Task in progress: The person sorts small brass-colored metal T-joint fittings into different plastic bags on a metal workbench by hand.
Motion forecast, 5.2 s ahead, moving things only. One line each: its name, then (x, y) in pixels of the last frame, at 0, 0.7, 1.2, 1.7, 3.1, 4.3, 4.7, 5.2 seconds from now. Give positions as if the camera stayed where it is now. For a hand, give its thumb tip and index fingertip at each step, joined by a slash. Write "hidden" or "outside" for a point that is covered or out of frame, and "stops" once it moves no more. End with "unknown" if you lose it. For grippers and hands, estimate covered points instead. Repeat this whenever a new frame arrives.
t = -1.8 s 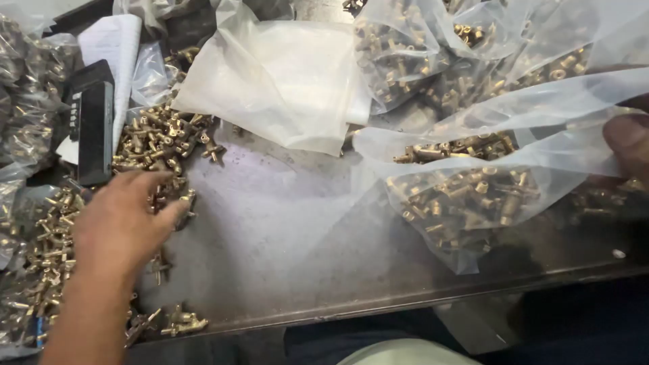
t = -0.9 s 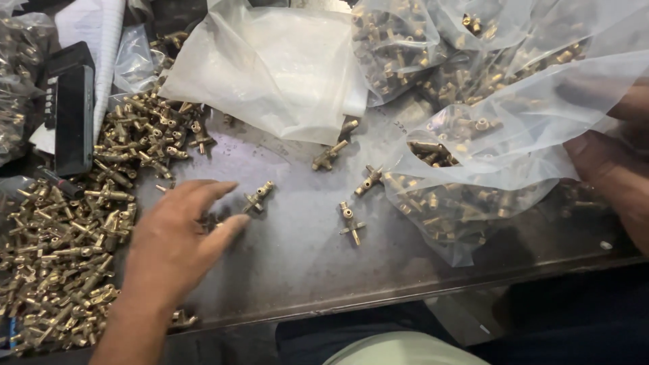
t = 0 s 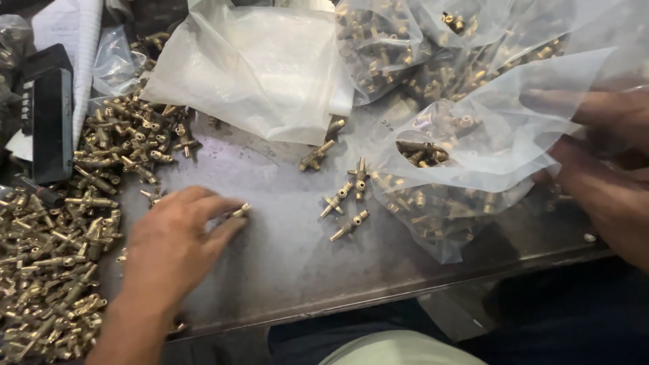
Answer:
clear plastic bag full of brass fittings: (454, 167) (469, 160) (456, 167) (466, 158) (490, 153) (466, 157) (412, 170) (416, 34)
handful of brass T-fittings: (343, 195) (348, 194) (354, 196) (349, 208) (276, 199) hidden hidden hidden
left hand: (240, 227)/(233, 209) (335, 178)/(343, 143) (378, 238)/(376, 174) (367, 225)/(367, 183) (316, 221)/(303, 191) (333, 103)/(318, 127) (277, 93)/(283, 115) outside
right hand: (547, 139)/(534, 95) (557, 142)/(537, 97) (586, 130)/(573, 92) (567, 129)/(565, 87) (565, 155)/(593, 41) (493, 198)/(481, 200) (463, 263)/(442, 259) (443, 110)/outside

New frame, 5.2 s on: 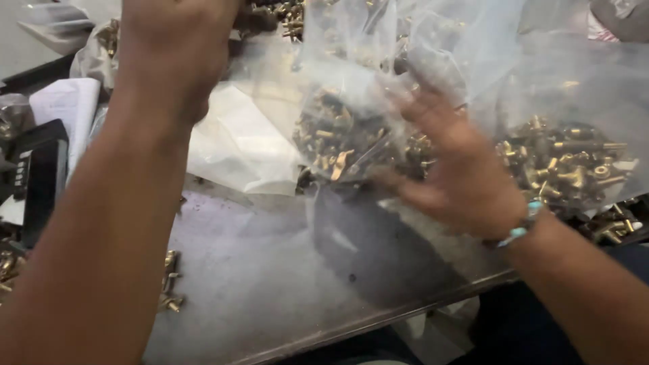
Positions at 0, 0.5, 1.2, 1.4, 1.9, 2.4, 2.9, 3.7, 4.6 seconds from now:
clear plastic bag full of brass fittings: (343, 122) (320, 115) (327, 127) (320, 126) (319, 119) (342, 119) stops
stack of empty plastic bags: (238, 137) (238, 137) (192, 125) (187, 121) (184, 120) (173, 105) (199, 130) (206, 142) (206, 142)
clear plastic bag, nearly empty: hidden hidden hidden hidden hidden hidden (264, 221) (344, 242) (403, 233)
left hand: outside/(232, 19) (273, 169)/(268, 142) (280, 171)/(272, 154) (253, 161)/(252, 160) (228, 158)/(223, 154) (142, 120)/(129, 128) (235, 193)/(218, 202) (276, 267)/(257, 217) (301, 241)/(299, 236)
right hand: (374, 173)/(380, 87) (359, 157)/(349, 96) (355, 189)/(373, 150) (364, 173)/(370, 139) (358, 161)/(368, 127) (346, 187)/(361, 175) (325, 221)/(302, 191) (352, 219)/(345, 210) (344, 239)/(359, 234)

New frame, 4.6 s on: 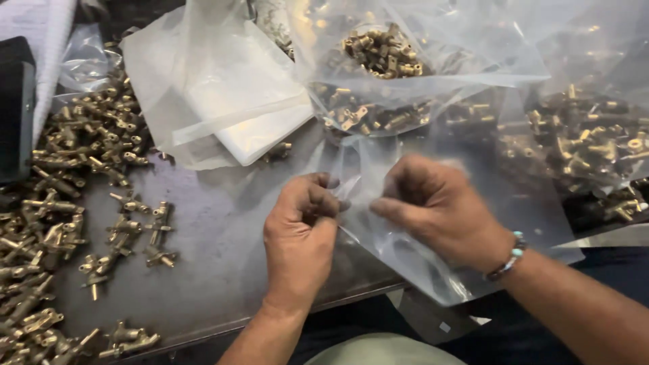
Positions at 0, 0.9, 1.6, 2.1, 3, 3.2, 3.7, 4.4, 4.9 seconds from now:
clear plastic bag, nearly empty: (446, 208) (454, 203) (445, 200) (449, 197) (451, 197) (449, 196) (449, 195) (460, 202) (458, 205)
handful of brass T-fittings: (130, 239) (130, 239) (169, 230) (252, 245) (273, 233) (272, 231) (275, 232) (325, 219) (298, 190)
left hand: (331, 209)/(329, 203) (362, 236)/(351, 177) (200, 244)/(174, 209) (207, 286)/(199, 245) (213, 263)/(200, 229) (204, 259)/(186, 238) (257, 240)/(244, 217) (330, 230)/(328, 196) (311, 200)/(308, 185)
right hand: (377, 209)/(394, 205) (414, 243)/(379, 223) (400, 235)/(389, 194) (401, 231)/(394, 192) (410, 231)/(396, 190) (407, 227)/(395, 188) (407, 228)/(397, 190) (409, 228)/(391, 186) (393, 235)/(384, 174)

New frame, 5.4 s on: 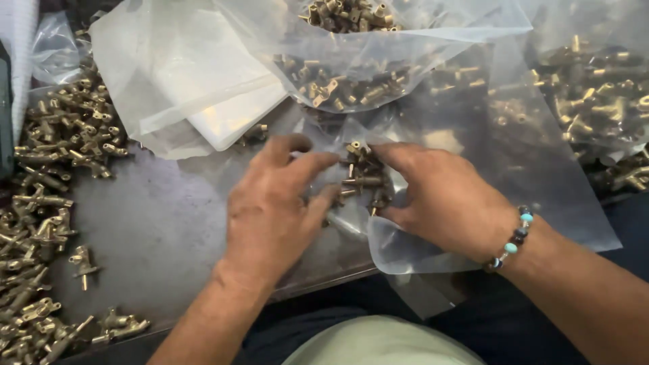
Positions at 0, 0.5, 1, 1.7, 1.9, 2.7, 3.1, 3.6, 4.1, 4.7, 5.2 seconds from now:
clear plastic bag, nearly empty: (461, 172) (451, 179) (422, 192) (378, 203) (380, 198) (390, 190) (395, 195) (401, 191) (395, 191) (392, 193) (361, 194)
handful of brass T-fittings: (361, 180) (361, 186) (399, 194) hidden hidden hidden hidden hidden hidden hidden hidden
handful of brass T-fittings: hidden hidden hidden (82, 231) (175, 225) (253, 200) (253, 200) (253, 200) (253, 200) (283, 200) (251, 184)
left hand: (335, 189)/(332, 155) (324, 174)/(330, 152) (298, 154)/(312, 116) (131, 270)/(89, 217) (194, 262)/(184, 210) (101, 209)/(83, 178) (146, 209)/(132, 190) (201, 232)/(180, 177) (173, 220)/(147, 188) (319, 227)/(294, 165) (288, 197)/(276, 169)
right hand: (381, 211)/(370, 147) (398, 213)/(384, 145) (469, 232)/(451, 153) (393, 218)/(376, 153) (392, 216)/(377, 152) (408, 200)/(390, 137) (410, 201)/(395, 141) (413, 201)/(402, 145) (412, 202)/(392, 147) (413, 205)/(401, 147) (401, 209)/(374, 136)

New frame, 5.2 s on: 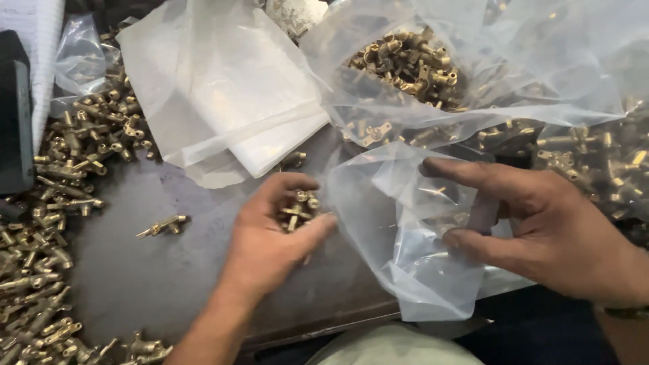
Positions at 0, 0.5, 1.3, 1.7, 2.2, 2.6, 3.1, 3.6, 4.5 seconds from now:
stack of empty plastic bags: (225, 91) (225, 91) (225, 91) (225, 91) (228, 91) (225, 101) (230, 124) (269, 51) (264, 83)
clear plastic bag, nearly empty: (411, 228) (436, 221) (433, 214) (422, 225) (426, 223) (426, 223) (420, 225) (426, 221) (364, 208)
handful of brass T-fittings: (298, 209) (440, 225) (411, 214) hidden hidden hidden hidden hidden hidden
bunch of brass T-fittings: hidden hidden hidden (89, 126) (121, 111) (149, 164) (205, 271) (220, 223) (220, 223)
left hand: (329, 222)/(316, 190) (468, 232)/(461, 178) (334, 214)/(335, 189) (357, 274)/(349, 248) (148, 109)/(123, 83) (173, 155)/(158, 134) (194, 224)/(163, 188) (255, 103)/(249, 31) (269, 243)/(266, 238)
right hand: (453, 248)/(429, 170) (455, 253)/(434, 174) (508, 251)/(505, 144) (476, 249)/(431, 210) (455, 229)/(430, 199) (473, 225)/(450, 200) (468, 223)/(439, 196) (474, 234)/(452, 180) (399, 295)/(399, 218)

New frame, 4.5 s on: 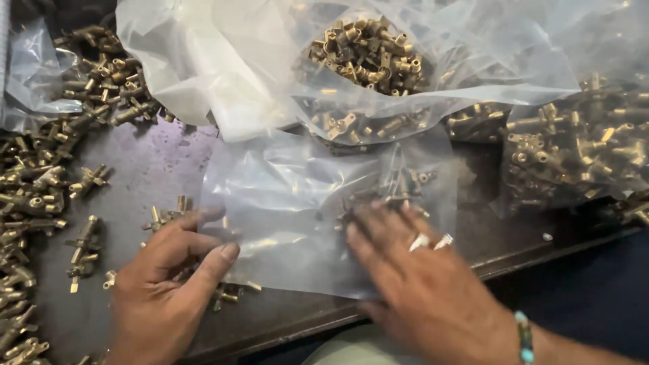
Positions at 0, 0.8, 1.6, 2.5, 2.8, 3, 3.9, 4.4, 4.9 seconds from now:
clear plastic bag, nearly empty: (324, 211) (309, 225) (307, 222) (298, 215) (303, 215) (307, 215) (352, 236) (470, 203) (403, 244)
left hand: (227, 255)/(223, 250) (210, 255)/(203, 254) (207, 260)/(199, 263) (205, 248)/(198, 252) (198, 250)/(194, 249) (199, 254)/(195, 251) (374, 356)/(371, 259) (480, 264)/(460, 229) (369, 291)/(394, 227)
right hand: (365, 298)/(358, 220) (392, 216)/(395, 165) (376, 267)/(363, 215) (393, 267)/(417, 140) (399, 249)/(433, 130) (407, 229)/(436, 128) (371, 307)/(365, 228) (549, 192)/(549, 157) (430, 264)/(461, 199)

